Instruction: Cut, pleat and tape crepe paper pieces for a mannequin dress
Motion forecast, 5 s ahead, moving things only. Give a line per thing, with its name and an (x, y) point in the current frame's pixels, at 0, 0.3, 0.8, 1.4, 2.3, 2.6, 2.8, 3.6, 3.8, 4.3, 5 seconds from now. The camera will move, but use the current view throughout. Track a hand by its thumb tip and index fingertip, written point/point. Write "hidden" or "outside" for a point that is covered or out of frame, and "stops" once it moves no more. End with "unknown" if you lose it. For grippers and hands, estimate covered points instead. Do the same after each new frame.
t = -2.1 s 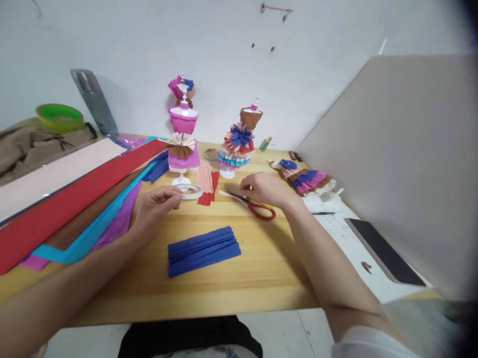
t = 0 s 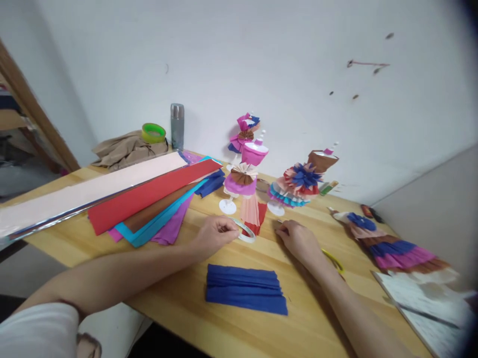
white tape roll: (244, 231) (244, 232) (245, 233) (245, 233) (247, 232) (247, 233) (249, 234) (257, 240) (257, 240) (254, 231) (249, 220)
left hand: (240, 235)/(235, 239) (241, 237)/(235, 239) (240, 237)/(236, 240) (239, 237)/(237, 239) (241, 233)/(234, 241) (244, 237)/(238, 243) (245, 238)/(239, 242) (246, 245)/(239, 245) (249, 244)/(239, 244) (244, 232)/(236, 237) (239, 222)/(234, 230)
right hand: (281, 231)/(280, 235) (280, 229)/(280, 234) (279, 224)/(283, 235) (277, 225)/(273, 228) (274, 236)/(254, 234) (260, 241)/(250, 243) (262, 241)/(257, 248) (278, 265)/(258, 251) (276, 266)/(257, 250) (292, 244)/(272, 221) (274, 235)/(260, 229)

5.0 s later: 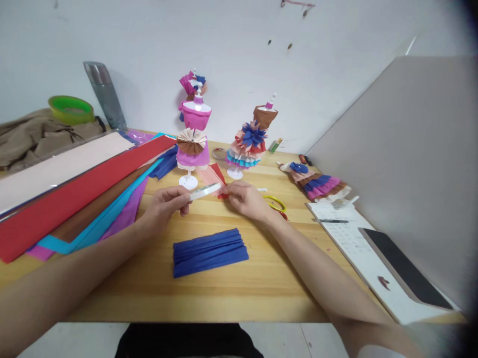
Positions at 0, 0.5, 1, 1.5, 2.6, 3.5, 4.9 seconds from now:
white tape roll: (205, 192) (207, 201) (204, 207) (204, 215) (207, 217) stops
stack of long red, brown and turquoise crepe sheets: (91, 195) (91, 195) (91, 195) (91, 195) (108, 185) (96, 191) (100, 183)
purple crepe paper sheet: (125, 216) (125, 216) (125, 216) (125, 216) (125, 216) (116, 216) (104, 217)
left hand: (191, 197)/(188, 206) (199, 210)/(196, 211) (201, 215)/(199, 217) (191, 200)/(196, 204) (135, 170)/(121, 173) (118, 188)/(121, 184) (122, 176)/(124, 169)
right hand: (232, 199)/(219, 197) (225, 198)/(213, 195) (220, 214)/(205, 213) (218, 216)/(218, 227) (218, 218)/(216, 231) (140, 219)/(128, 222) (119, 218)/(123, 219)

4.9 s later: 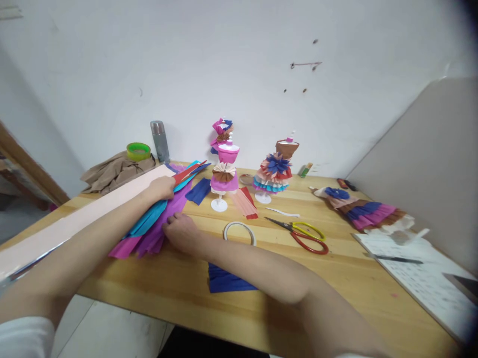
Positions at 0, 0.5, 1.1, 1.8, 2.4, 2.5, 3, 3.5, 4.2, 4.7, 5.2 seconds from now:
peach pleated crepe paper piece: (243, 203) (243, 203) (243, 203) (244, 203) (242, 199) (243, 200) (247, 212) (243, 227) (240, 233) (244, 241) (253, 224)
purple crepe paper sheet: (158, 229) (149, 232) hidden hidden hidden hidden hidden hidden hidden hidden hidden
left hand: (170, 197)/(171, 192) (172, 201)/(172, 197) (175, 210)/(173, 206) (211, 212)/(203, 220) (233, 222)/(221, 234) (231, 222)/(221, 235) (224, 212)/(218, 202) (227, 216)/(220, 221) (223, 221)/(223, 214) (232, 233)/(234, 230) (230, 247)/(233, 248)
right hand: (167, 231)/(168, 232) (144, 247)/(138, 250) (215, 247)/(205, 245) (260, 212)/(251, 205) (245, 216)/(245, 214) (247, 213)/(246, 215) (274, 205)/(277, 207) (263, 204)/(249, 211) (249, 219)/(244, 210) (248, 227)/(249, 235) (253, 213)/(258, 221)

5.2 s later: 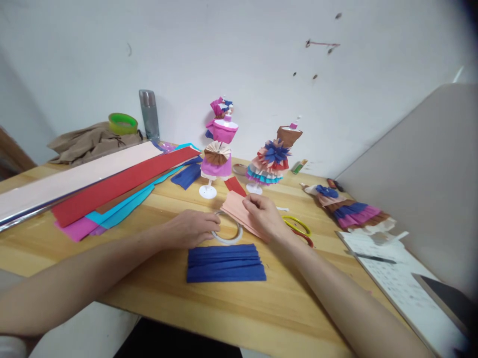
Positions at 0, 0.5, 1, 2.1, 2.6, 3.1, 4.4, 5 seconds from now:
white tape roll: (226, 228) (222, 217) (227, 207) (222, 201) (223, 196) (232, 189) (220, 203) (221, 202)
peach pleated crepe paper piece: (240, 213) (245, 210) (261, 210) (233, 224) (242, 215) (251, 207) (243, 230) (244, 229)
dark blue pleated crepe paper piece: (226, 264) (226, 264) (226, 264) (226, 264) (234, 263) hidden (157, 208) (157, 208)
left hand: (213, 234)/(217, 236) (212, 225)/(210, 227) (216, 212)/(212, 216) (212, 207)/(216, 205) (226, 278)/(230, 247) unknown
right hand: (243, 201)/(246, 210) (247, 198)/(255, 209) (256, 193)/(259, 196) (238, 210)/(242, 218) (247, 201)/(250, 205) (258, 194)/(261, 201) (242, 215)/(246, 224) (244, 214)/(247, 223)

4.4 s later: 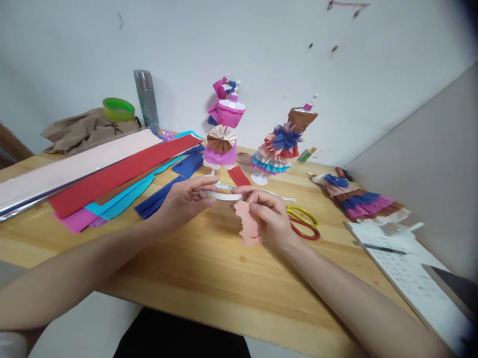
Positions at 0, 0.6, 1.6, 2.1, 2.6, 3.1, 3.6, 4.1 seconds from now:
peach pleated crepe paper piece: (249, 222) (249, 221) (257, 225) (267, 223) (229, 217) (240, 218) (242, 226) (237, 231)
left hand: (216, 201)/(219, 185) (215, 198)/(210, 201) (217, 197)/(209, 192) (216, 200)/(209, 207) (215, 196)/(208, 204) (220, 199)/(210, 209) (223, 202)/(214, 211) (223, 204)/(219, 208)
right hand: (248, 206)/(252, 215) (250, 205)/(253, 214) (253, 209)/(258, 218) (253, 204)/(253, 212) (238, 208)/(234, 213) (245, 206)/(246, 210) (235, 210)/(242, 215) (234, 215)/(239, 223)

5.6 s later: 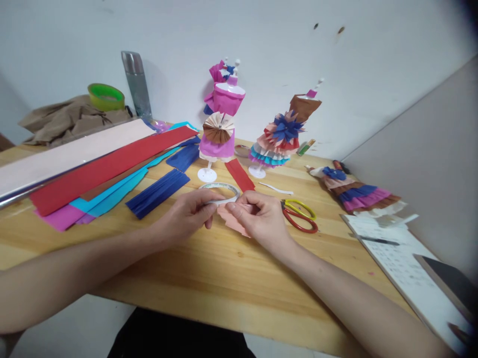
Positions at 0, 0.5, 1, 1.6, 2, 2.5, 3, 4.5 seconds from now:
white tape roll: (220, 194) (218, 196) (215, 197) (206, 193) (205, 193) (207, 194) (210, 188) (210, 187)
peach pleated crepe paper piece: (235, 220) (235, 222) (230, 226) (222, 211) (231, 202) (225, 210) (223, 215) (223, 215)
left hand: (218, 206)/(226, 208) (221, 211)/(221, 214) (222, 208)/(218, 215) (208, 200)/(209, 209) (209, 201)/(205, 214) (207, 199)/(205, 209) (211, 200)/(214, 205) (216, 203)/(218, 209)
right hand: (228, 204)/(240, 217) (226, 205)/(238, 220) (222, 208)/(236, 221) (221, 220)/(228, 210) (217, 216)/(217, 219) (212, 233)/(211, 237) (230, 198)/(236, 200) (221, 207)/(224, 213)

